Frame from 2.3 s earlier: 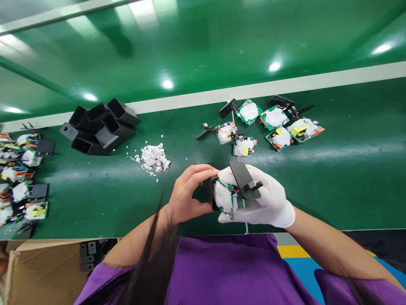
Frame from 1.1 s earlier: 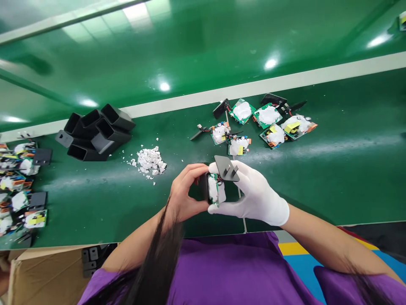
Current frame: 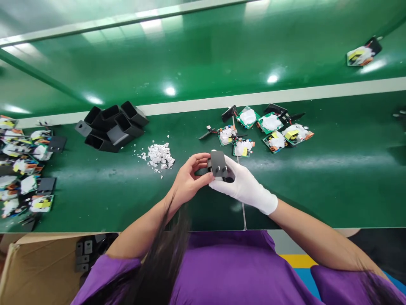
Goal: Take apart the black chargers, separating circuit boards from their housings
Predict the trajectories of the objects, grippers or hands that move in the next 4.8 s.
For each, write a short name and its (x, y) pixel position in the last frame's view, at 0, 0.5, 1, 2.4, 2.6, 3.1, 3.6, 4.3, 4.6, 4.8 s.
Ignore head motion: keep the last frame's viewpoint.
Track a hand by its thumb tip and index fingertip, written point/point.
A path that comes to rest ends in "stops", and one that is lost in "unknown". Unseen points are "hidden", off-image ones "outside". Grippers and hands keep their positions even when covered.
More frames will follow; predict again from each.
black charger housing: (219, 172) (212, 170) (206, 167) (198, 175) (196, 176) (193, 175) (206, 174) (199, 175) (182, 181) (182, 183)
circuit board with black plug plate: (218, 172) (211, 169) (197, 167) (195, 162) (193, 160) (191, 158) (206, 176) (192, 178) (180, 181) (179, 185)
left hand: (216, 174)/(210, 157) (216, 169)/(214, 157) (200, 151)/(211, 151) (192, 167)/(207, 179) (191, 165)/(205, 179) (189, 164)/(205, 175) (212, 171)/(215, 149) (206, 166)/(211, 153) (192, 162)/(205, 146) (191, 164)/(206, 143)
right hand: (210, 180)/(206, 158) (209, 176)/(207, 157) (205, 180)/(210, 147) (205, 197)/(195, 190) (210, 201)/(202, 196) (209, 202)/(197, 202) (212, 175)/(212, 148) (202, 175)/(199, 149) (199, 182)/(192, 143) (198, 178)/(187, 147)

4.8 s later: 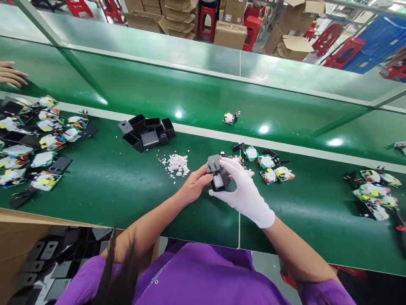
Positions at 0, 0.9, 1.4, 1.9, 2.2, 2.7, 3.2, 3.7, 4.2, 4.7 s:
black charger housing: (220, 180) (220, 179) (242, 108) (218, 100) stops
circuit board with black plug plate: (218, 180) (218, 180) (241, 107) (219, 96) stops
circuit board with black plug plate: (229, 118) (229, 118) (229, 118) (185, 107) (181, 99) (222, 166) (241, 196) (252, 193) (245, 202) (266, 192)
black charger housing: (169, 127) (169, 127) (169, 127) (169, 127) (169, 127) (169, 127) (169, 127) (169, 127) (170, 124) (224, 183)
left hand: (214, 174)/(223, 163) (217, 181)/(224, 163) (209, 159)/(210, 155) (207, 158)/(209, 157) (201, 153)/(202, 152) (216, 167)/(217, 167) (231, 189)/(230, 193) (173, 132)/(159, 115) (175, 130)/(168, 116) (229, 195)/(224, 173)
right hand: (212, 188)/(213, 161) (212, 187)/(214, 164) (228, 120)/(236, 109) (185, 114)/(188, 106) (183, 114)/(187, 111) (235, 174)/(242, 147) (233, 203)/(229, 181) (250, 185)/(232, 174) (245, 199)/(223, 178) (267, 201)/(249, 174)

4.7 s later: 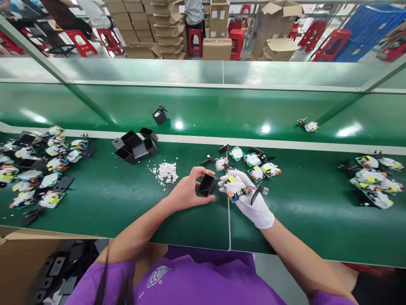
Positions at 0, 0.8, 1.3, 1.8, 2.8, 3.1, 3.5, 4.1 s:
circuit board with black plug plate: (235, 187) (228, 183) (228, 183) (226, 184) (216, 192) (215, 191) (217, 205) (220, 191)
black charger housing: (207, 185) (203, 196) (209, 201) (209, 198) (206, 197) (204, 199) (205, 216) (209, 196)
left hand: (213, 196)/(207, 175) (209, 222)/(213, 190) (215, 220)/(216, 190) (216, 215)/(215, 187) (215, 205)/(215, 183) (210, 203)/(217, 190) (210, 209)/(222, 217) (218, 212)/(215, 183)
right hand: (240, 196)/(228, 173) (225, 196)/(225, 175) (228, 197)/(228, 173) (229, 200)/(227, 172) (214, 207)/(218, 182) (213, 204)/(216, 184) (225, 223)/(213, 200) (215, 204)/(219, 184)

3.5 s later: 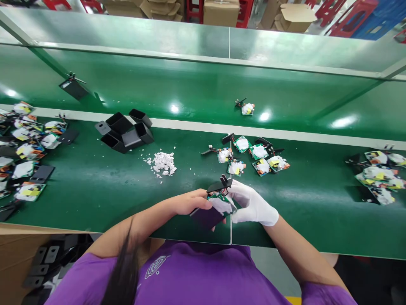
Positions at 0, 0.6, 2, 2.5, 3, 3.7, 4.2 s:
circuit board with black plug plate: (221, 203) (225, 188) (221, 198) (222, 198) (221, 198) (222, 201) (224, 202)
black charger housing: (207, 215) (211, 191) (211, 195) stops
left hand: (215, 211)/(225, 215) (220, 208)/(218, 176) (214, 201)/(223, 184) (214, 201)/(223, 184) (209, 199)/(222, 183) (215, 204)/(224, 186) (218, 205)/(223, 184)
right hand: (231, 226)/(216, 197) (218, 202)/(223, 178) (213, 207)/(222, 191) (216, 206)/(223, 189) (215, 207)/(222, 187) (214, 212)/(223, 194) (215, 213)/(224, 201)

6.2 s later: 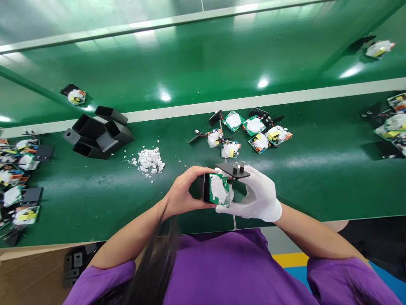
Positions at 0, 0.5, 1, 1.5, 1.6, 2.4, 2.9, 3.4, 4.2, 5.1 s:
circuit board with black plug plate: (220, 189) (224, 180) (225, 180) (217, 190) (218, 191) (216, 190) (215, 193) (215, 192) (223, 183) (215, 189)
left hand: (217, 204)/(215, 173) (215, 211)/(211, 175) (216, 208)/(210, 174) (214, 204)/(213, 174) (214, 203)/(212, 174) (216, 199)/(212, 173) (213, 193)/(213, 173) (210, 195)/(212, 173) (216, 200)/(210, 170) (214, 197)/(211, 173)
right hand: (212, 206)/(220, 176) (219, 194)/(228, 162) (220, 198)/(228, 163) (209, 206)/(215, 174) (209, 207)/(216, 176) (210, 208)/(216, 178) (210, 206)/(217, 183) (209, 205)/(216, 180) (216, 203)/(224, 167) (209, 203)/(214, 180)

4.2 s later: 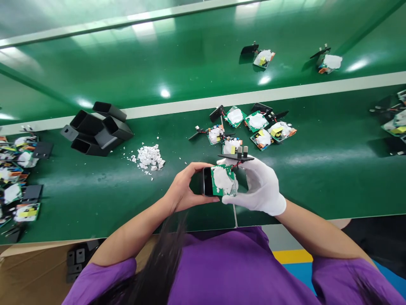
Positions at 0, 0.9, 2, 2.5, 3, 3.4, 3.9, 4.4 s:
circuit board with black plug plate: (224, 180) (216, 187) (216, 191) (215, 192) (215, 177) (212, 172) (210, 170) (211, 162)
black charger housing: (204, 181) (202, 185) (202, 188) (202, 190) (210, 175) (218, 170) (218, 168) (216, 162)
left hand: (217, 198)/(211, 167) (215, 194)/(212, 171) (211, 191)/(213, 172) (214, 194)/(211, 174) (213, 189)/(210, 163) (211, 176)/(210, 158) (210, 173)/(212, 154) (208, 166)/(211, 146)
right hand: (217, 201)/(226, 164) (210, 201)/(215, 177) (211, 202)/(215, 184) (210, 203)/(213, 185) (204, 189)/(201, 164) (203, 180)/(202, 157) (205, 176)/(202, 154) (204, 170)/(204, 149)

